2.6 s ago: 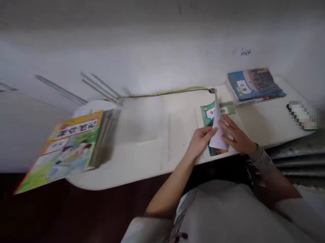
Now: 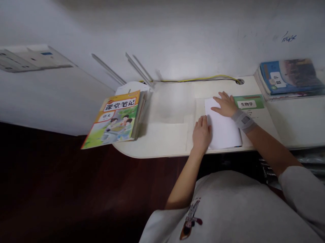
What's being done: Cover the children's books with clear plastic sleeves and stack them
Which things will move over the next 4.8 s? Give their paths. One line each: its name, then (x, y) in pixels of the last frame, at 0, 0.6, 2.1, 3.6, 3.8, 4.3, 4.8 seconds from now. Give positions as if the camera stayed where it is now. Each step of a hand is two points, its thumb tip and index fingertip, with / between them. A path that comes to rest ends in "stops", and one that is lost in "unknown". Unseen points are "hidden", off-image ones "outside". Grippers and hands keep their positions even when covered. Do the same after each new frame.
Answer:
green biology textbook with monkeys: (238, 123) (238, 121) (234, 122) (256, 121) (253, 115) (250, 121) (234, 129)
clear plastic book sleeve: (213, 126) (213, 124) (210, 124) (243, 111) (259, 116) (254, 121) (235, 126)
left hand: (208, 126)/(207, 116) (229, 148)/(233, 138) (215, 146)/(220, 140) unknown
right hand: (212, 109)/(213, 99) (223, 112)/(222, 100) (222, 113)/(223, 102) (257, 117)/(245, 102) (291, 125)/(270, 105) (281, 131)/(281, 124) (261, 118)/(260, 120)

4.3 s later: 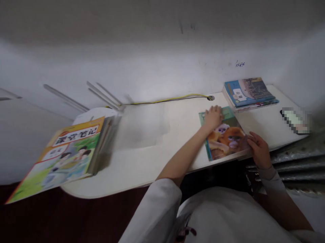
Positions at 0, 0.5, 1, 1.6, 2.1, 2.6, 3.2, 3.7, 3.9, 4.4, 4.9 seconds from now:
green biology textbook with monkeys: (222, 134) (208, 144) (206, 140) (211, 139) (209, 139) (213, 140) (207, 139) stops
clear plastic book sleeve: (225, 134) (210, 141) (206, 137) (211, 137) (209, 139) (213, 140) (207, 139) stops
left hand: (223, 117)/(222, 110) (187, 132)/(180, 138) (181, 122)/(182, 124) (186, 126)/(182, 117) (208, 133)/(201, 124) (195, 131)/(188, 124) (204, 130)/(200, 122) (188, 130)/(181, 125) (187, 130)/(178, 125) (184, 124)/(181, 115) (185, 126)/(182, 124)
right hand: (247, 140)/(248, 133) (232, 130)/(231, 131) (225, 120)/(224, 120) (223, 116)/(220, 115) (207, 125)/(205, 120) (219, 126)/(220, 121) (204, 128)/(203, 121) (219, 124)/(220, 116) (219, 123)/(219, 117) (214, 123)/(212, 117) (213, 120)/(211, 119)

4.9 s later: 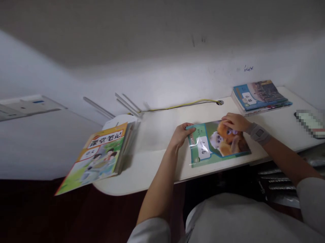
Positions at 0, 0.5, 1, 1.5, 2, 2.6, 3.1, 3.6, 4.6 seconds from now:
green biology textbook with monkeys: (218, 142) (218, 141) (218, 142) (219, 143) (218, 144) (217, 143) (243, 107) (254, 95) (254, 95)
clear plastic book sleeve: (218, 140) (218, 140) (218, 142) (219, 143) (218, 144) (217, 143) (243, 107) (254, 95) (254, 95)
left hand: (197, 129)/(194, 127) (197, 127)/(192, 129) (195, 130)/(194, 129) (196, 126)/(193, 124) (195, 151)/(195, 154) (198, 156)/(198, 147) (225, 122)/(224, 114) unknown
right hand: (223, 123)/(221, 122) (231, 117)/(235, 121) (233, 119)/(235, 120) (234, 119)/(235, 118) (234, 119)/(234, 119) (234, 119)/(234, 119) (273, 112)/(273, 106) (277, 93)/(279, 89) (239, 105)/(235, 101)

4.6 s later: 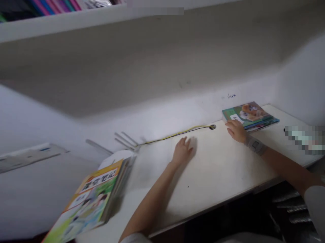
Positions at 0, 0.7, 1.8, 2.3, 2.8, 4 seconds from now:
yellow and green Chinese notes workbook: (89, 199) (89, 199) (89, 199) (87, 204) (89, 181) (187, 174)
clear plastic book sleeve: hidden (132, 175) (149, 192) (141, 198) stops
left hand: (192, 148)/(191, 140) (158, 166)/(160, 169) (168, 179)/(169, 178) (115, 196)/(100, 196) (63, 215)/(65, 200) (170, 184)/(170, 177)
right hand: (229, 128)/(225, 125) (210, 152)/(209, 148) (239, 176)/(233, 167) (240, 176)/(236, 163) unknown

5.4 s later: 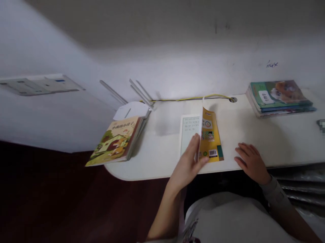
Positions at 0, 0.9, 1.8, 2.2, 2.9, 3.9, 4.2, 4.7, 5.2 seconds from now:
yellow and green Chinese notes workbook: (201, 138) (214, 138) (219, 139) (218, 141) (219, 139) (227, 138) (228, 137) (225, 137) (224, 137)
clear plastic book sleeve: (173, 147) (173, 147) (257, 134) (255, 135) (254, 134) (260, 134) (260, 133) (253, 132) (254, 133)
left hand: (206, 156)/(200, 136) (238, 152)/(244, 146) (244, 152)/(247, 145) (245, 154)/(249, 148) (232, 155)/(239, 145) (248, 155)/(251, 144) (221, 147)/(217, 131) (183, 146)/(177, 137) (192, 137)/(196, 137)
right hand: (237, 157)/(235, 150) (252, 144)/(247, 137) (254, 143)/(252, 134) (251, 144)/(250, 137) (250, 146)/(252, 138) (253, 145)/(252, 138) (253, 147)/(253, 137) (238, 159)/(232, 150) (239, 159)/(232, 150)

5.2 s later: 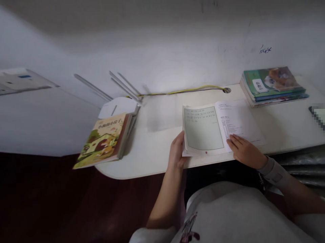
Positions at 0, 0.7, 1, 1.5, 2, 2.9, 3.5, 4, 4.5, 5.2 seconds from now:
yellow and green Chinese notes workbook: (218, 129) (240, 115) (237, 122) (238, 125) (238, 123) (236, 124) (232, 122) (229, 124) stops
clear plastic book sleeve: (249, 123) (199, 130) (199, 130) (199, 130) (199, 130) (199, 130) (194, 133) (191, 131) stops
left hand: (185, 131)/(189, 130) (236, 134)/(241, 123) (225, 139)/(218, 127) (225, 139)/(219, 131) (230, 139)/(221, 127) (217, 145)/(213, 132) (227, 141)/(224, 131) (199, 146)/(195, 136) (194, 144)/(196, 140) (203, 145)/(195, 136)
right hand: (234, 150)/(227, 141) (248, 139)/(248, 118) (256, 131)/(259, 120) (261, 134)/(263, 125) (260, 132)/(261, 124) (223, 156)/(219, 136) (224, 137)/(218, 122) (213, 141)/(209, 131) (210, 143)/(206, 134) (205, 114)/(205, 101)

